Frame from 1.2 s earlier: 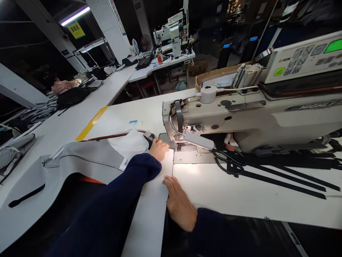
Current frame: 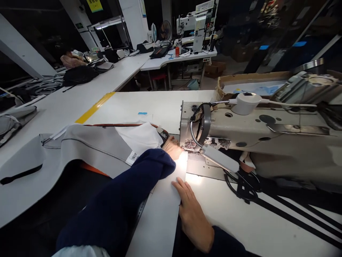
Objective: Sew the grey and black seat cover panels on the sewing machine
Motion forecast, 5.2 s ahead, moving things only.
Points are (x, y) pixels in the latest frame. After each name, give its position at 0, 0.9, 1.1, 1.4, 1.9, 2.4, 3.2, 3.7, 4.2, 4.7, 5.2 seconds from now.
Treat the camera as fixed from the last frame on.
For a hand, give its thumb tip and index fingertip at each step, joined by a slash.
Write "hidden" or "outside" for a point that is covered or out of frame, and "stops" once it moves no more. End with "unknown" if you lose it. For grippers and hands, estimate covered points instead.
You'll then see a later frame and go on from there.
grey and black seat cover: (91, 187) (93, 189) (96, 188) (101, 185) (98, 188) (94, 190) (91, 206) (91, 206) (91, 206) (91, 206) (96, 192)
black fabric strap: hidden hidden hidden hidden (238, 177) (229, 182) (170, 229) (171, 221) (182, 196) (183, 175) hidden
left hand: (181, 149)/(180, 151) (179, 179)/(180, 170) (180, 173)/(181, 166) (180, 180)/(183, 164) (180, 181)/(184, 169) (183, 183)/(188, 171) (201, 183)/(199, 178) (183, 180)/(190, 171) (191, 196)/(188, 189) (179, 173)/(177, 177) (183, 149)/(181, 148)
right hand: (185, 204)/(174, 183) (178, 211)/(168, 206) (180, 206)/(171, 203) (211, 199)/(202, 194) (242, 165)/(238, 166) (225, 183)/(226, 188) outside (195, 206)/(190, 209) (196, 197)/(197, 205) (195, 202)/(188, 191) (186, 197)/(174, 188)

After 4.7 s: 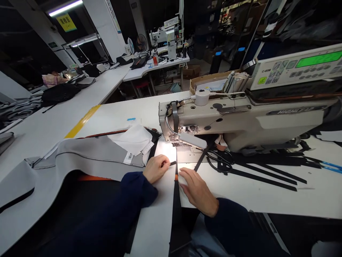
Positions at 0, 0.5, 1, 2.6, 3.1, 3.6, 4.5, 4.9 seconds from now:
grey and black seat cover: (96, 194) (97, 190) (99, 190) (103, 183) (104, 177) (102, 184) (108, 164) (109, 154)
left hand: (168, 163)/(168, 167) (171, 144)/(170, 144) (169, 143)/(168, 144) (175, 179)/(175, 162) (173, 167)/(175, 155) (168, 183)/(175, 173) (170, 169)/(176, 167) (167, 162)/(174, 161)
right hand: (184, 182)/(177, 174) (177, 180)/(167, 176) (181, 188)/(174, 190) (161, 208)/(162, 205) unknown

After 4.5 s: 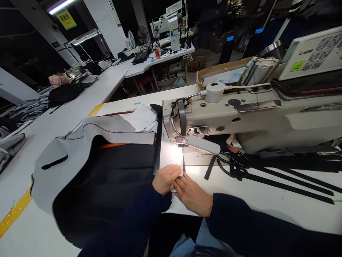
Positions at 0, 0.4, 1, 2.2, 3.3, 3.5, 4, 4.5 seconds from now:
grey and black seat cover: (110, 170) (111, 159) (111, 155) (104, 164) (104, 156) (105, 155) (105, 156) (108, 156)
black fabric strap: (210, 168) (210, 168) (210, 168) (193, 189) (179, 152) (178, 151) (177, 149) (177, 147)
left hand: (176, 174)/(183, 172) (172, 165)/(181, 164) (174, 155)/(180, 153) (196, 196)/(193, 193) unknown
right hand: (173, 191)/(173, 184) (175, 177)/(174, 176) (184, 180)/(183, 176) (208, 184)/(203, 186) (178, 164)/(177, 160) (177, 165)/(176, 158) (181, 170)/(178, 166) (185, 165)/(179, 161)

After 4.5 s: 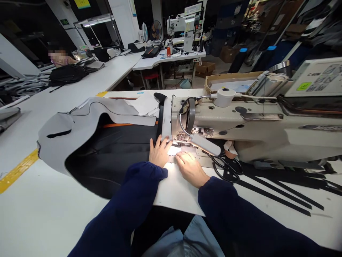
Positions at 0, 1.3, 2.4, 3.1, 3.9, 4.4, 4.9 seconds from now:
grey and black seat cover: (110, 143) (107, 138) (20, 244) (30, 221) (70, 184) (93, 177) (94, 171)
black fabric strap: (176, 146) (172, 137) hidden hidden hidden hidden hidden
left hand: (167, 151)/(173, 141) (158, 126)/(155, 123) unknown
right hand: (182, 163)/(176, 159) (179, 163)/(175, 161) (162, 175)/(159, 173) (142, 184)/(136, 177) (155, 177)/(152, 171) (170, 165)/(168, 161) (159, 168)/(157, 164)

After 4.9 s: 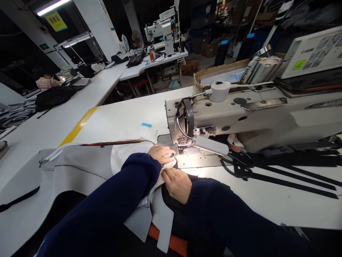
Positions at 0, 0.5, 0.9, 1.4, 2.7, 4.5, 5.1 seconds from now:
grey and black seat cover: (94, 200) (94, 205) (94, 206) (92, 206) (107, 200) (104, 207) (113, 202)
left hand: (173, 159)/(175, 154) (173, 157)/(172, 156) (173, 157)/(172, 156) (172, 158)/(167, 156) (176, 148)/(173, 148) (178, 148)/(177, 149) (173, 159)/(179, 158)
right hand: (166, 178)/(163, 174) (172, 185)/(165, 177) (180, 169)/(177, 160) (179, 169)/(177, 163) (186, 161)/(180, 155) (187, 156)/(182, 155) (199, 168)/(188, 169)

